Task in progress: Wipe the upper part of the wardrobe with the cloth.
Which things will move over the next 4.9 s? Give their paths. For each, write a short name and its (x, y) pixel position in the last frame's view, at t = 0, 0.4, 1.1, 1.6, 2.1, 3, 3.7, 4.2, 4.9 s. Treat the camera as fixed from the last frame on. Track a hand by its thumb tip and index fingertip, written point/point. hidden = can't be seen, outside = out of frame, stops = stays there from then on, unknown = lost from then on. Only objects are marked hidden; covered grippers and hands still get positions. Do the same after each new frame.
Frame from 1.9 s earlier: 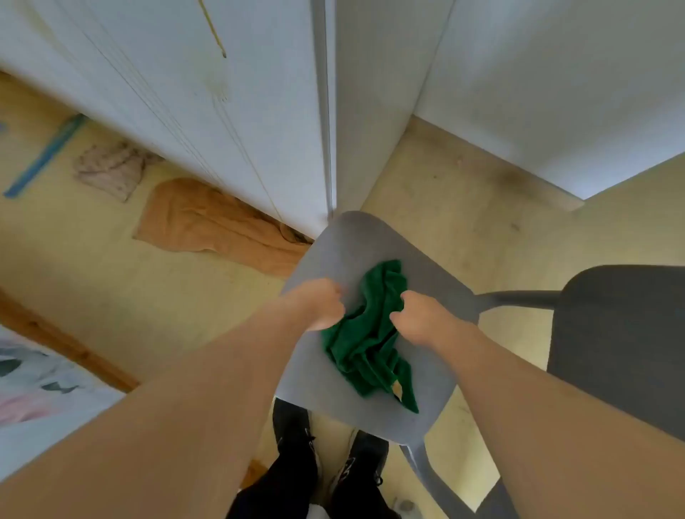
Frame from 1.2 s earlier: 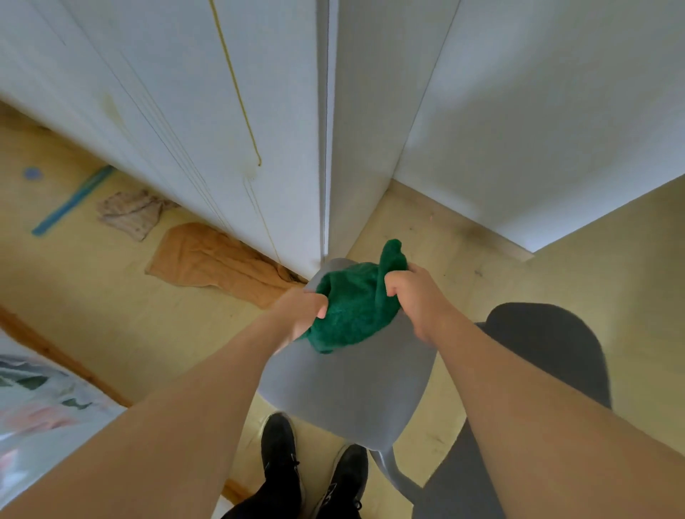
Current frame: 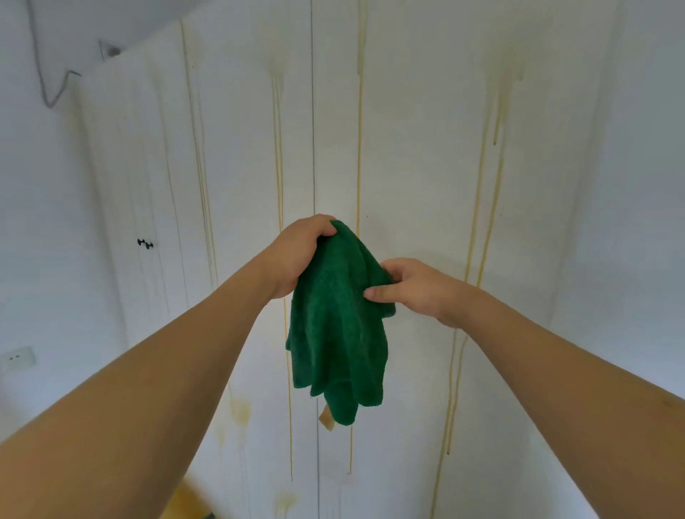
green cloth: (339, 319) (327, 303) (299, 252) (319, 216) (339, 208) (398, 110) (379, 12) outside outside
left hand: (332, 231)/(348, 241) (312, 257)/(296, 249) (290, 178)/(300, 187) (297, 148)/(306, 166) (317, 163)/(324, 161) (318, 61)/(327, 62) outside outside outside
right hand: (365, 293)/(362, 286) (369, 230)/(385, 225) (385, 188)/(352, 154) (357, 131)/(349, 139) (416, 63)/(408, 55) outside/(490, 11) outside outside outside

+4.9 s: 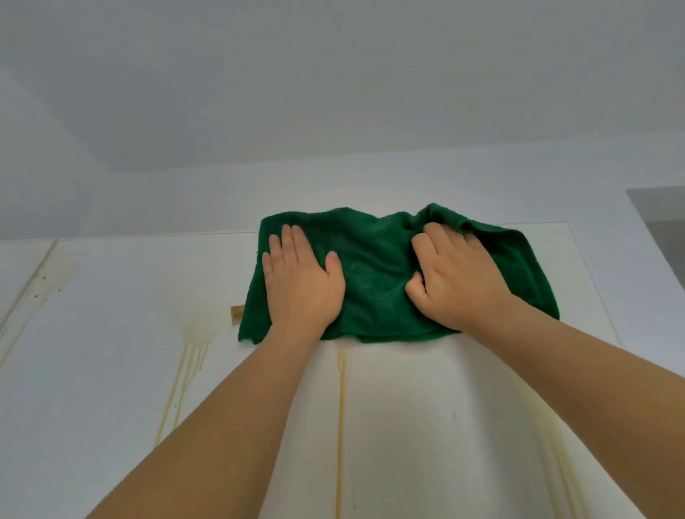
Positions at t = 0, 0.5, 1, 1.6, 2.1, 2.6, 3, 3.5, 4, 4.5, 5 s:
green cloth: (380, 278) (370, 290) (362, 308) (406, 290) (457, 285) (517, 302) (420, 273) (380, 275) (376, 295) (377, 322) (397, 333)
left hand: (325, 253)/(293, 225) (339, 267)/(323, 230) (341, 266)/(339, 242) (354, 252)/(334, 222) (416, 240)/(395, 209) (485, 271)/(465, 232) (372, 228)/(342, 204) (326, 244)/(291, 222) (326, 280)/(295, 252) (328, 275)/(301, 247) (340, 292)/(307, 265)
right hand: (419, 272)/(429, 259) (386, 259)/(386, 225) (377, 307)/(377, 265) (450, 259)/(461, 222) (493, 271)/(496, 227) (510, 284)/(524, 236) (457, 272)/(467, 231) (415, 262)/(429, 221) (405, 268)/(420, 229) (411, 324)/(423, 280) (434, 329)/(445, 283)

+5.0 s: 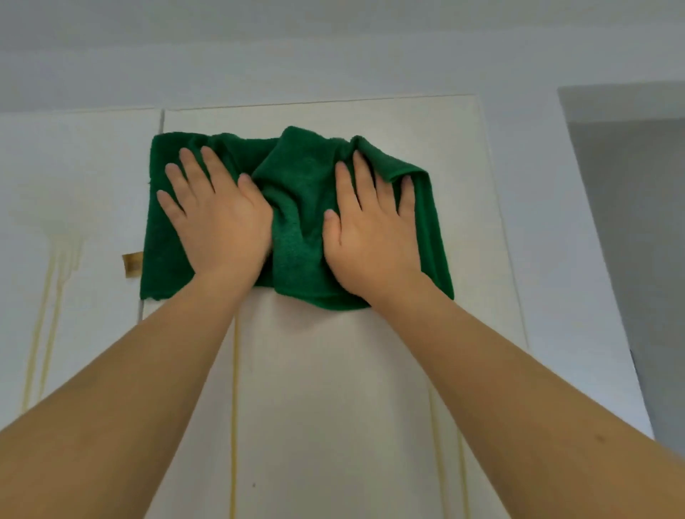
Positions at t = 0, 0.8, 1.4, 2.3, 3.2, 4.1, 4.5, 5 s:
green cloth: (300, 219) (342, 221) (354, 215) (299, 298) (335, 343) (405, 376) (406, 427) (309, 440)
left hand: (235, 178)/(193, 148) (277, 173)/(226, 143) (292, 184)/(246, 149) (246, 301)/(220, 258) (281, 296)/(238, 253) (340, 312)/(326, 263) (374, 445)/(370, 385) (246, 445)/(238, 382)
right hand: (333, 210)/(347, 163) (401, 211)/(422, 167) (416, 191)/(432, 145) (327, 266)/(353, 218) (375, 348)/(399, 294) (437, 415)/(457, 358) (419, 395)/(445, 334) (344, 410)/(370, 350)

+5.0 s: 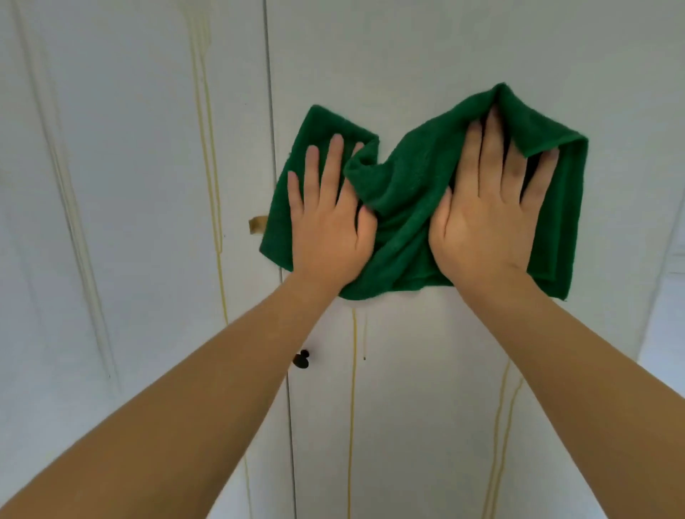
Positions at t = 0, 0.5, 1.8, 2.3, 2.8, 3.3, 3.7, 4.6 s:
green cloth: (412, 203) (394, 203) (458, 259) (472, 273) (413, 238) (410, 247) (426, 274) (475, 343)
left hand: (360, 202)/(352, 155) (353, 205)/(344, 157) (406, 203)/(362, 160) (415, 215)/(382, 168) (350, 254)/(313, 221) (357, 253)/(321, 216) (366, 281)/(327, 250) (401, 321)/(361, 289)
right hand: (449, 178)/(487, 121) (422, 169)/(446, 110) (496, 291)/(529, 246) (521, 310)/(558, 267) (455, 206)/(504, 159) (443, 224)/(482, 174) (460, 255)/(492, 208) (531, 351)/(568, 314)

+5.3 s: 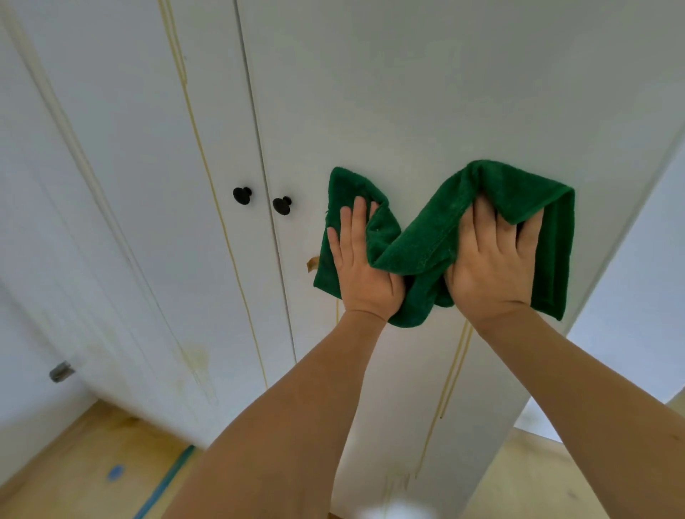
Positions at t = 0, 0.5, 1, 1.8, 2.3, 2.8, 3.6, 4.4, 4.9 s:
green cloth: (430, 246) (396, 249) (456, 253) (406, 270) (403, 263) (435, 269) (381, 287) (425, 307) (449, 325)
left hand: (394, 242)/(365, 205) (319, 251)/(283, 233) (379, 241)/(340, 216) (377, 242)/(360, 230) (368, 243)/(347, 208) (369, 244)/(338, 204) (334, 271)/(303, 236) (365, 274)/(329, 242) (427, 316)/(446, 290)
right hand: (451, 229)/(478, 188) (431, 237)/(452, 184) (512, 242)/(553, 197) (430, 269)/(453, 232) (430, 272)/(457, 232) (494, 279)/(548, 245) (409, 291)/(433, 257) (469, 324)/(505, 295) (463, 338)/(494, 312)

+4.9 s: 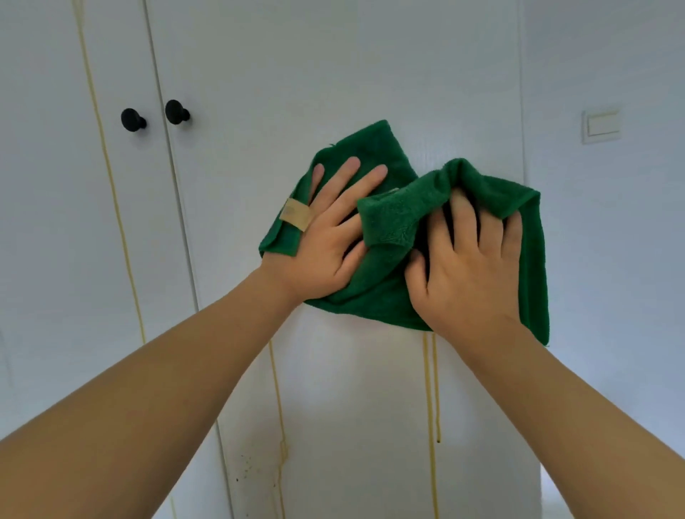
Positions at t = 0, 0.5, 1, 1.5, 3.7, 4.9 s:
green cloth: (401, 235) (342, 241) (286, 286) (334, 292) (350, 374) (379, 399)
left hand: (370, 228)/(384, 190) (299, 239)/(274, 195) (240, 275)/(203, 249) (259, 292)/(217, 279) (292, 379)/(239, 358) (357, 404)/(368, 358)
right hand: (422, 243)/(445, 194) (359, 204)/(389, 158) (304, 267)/(311, 217) (358, 279)/(359, 227) (372, 368)/(372, 318) (386, 393)/(417, 357)

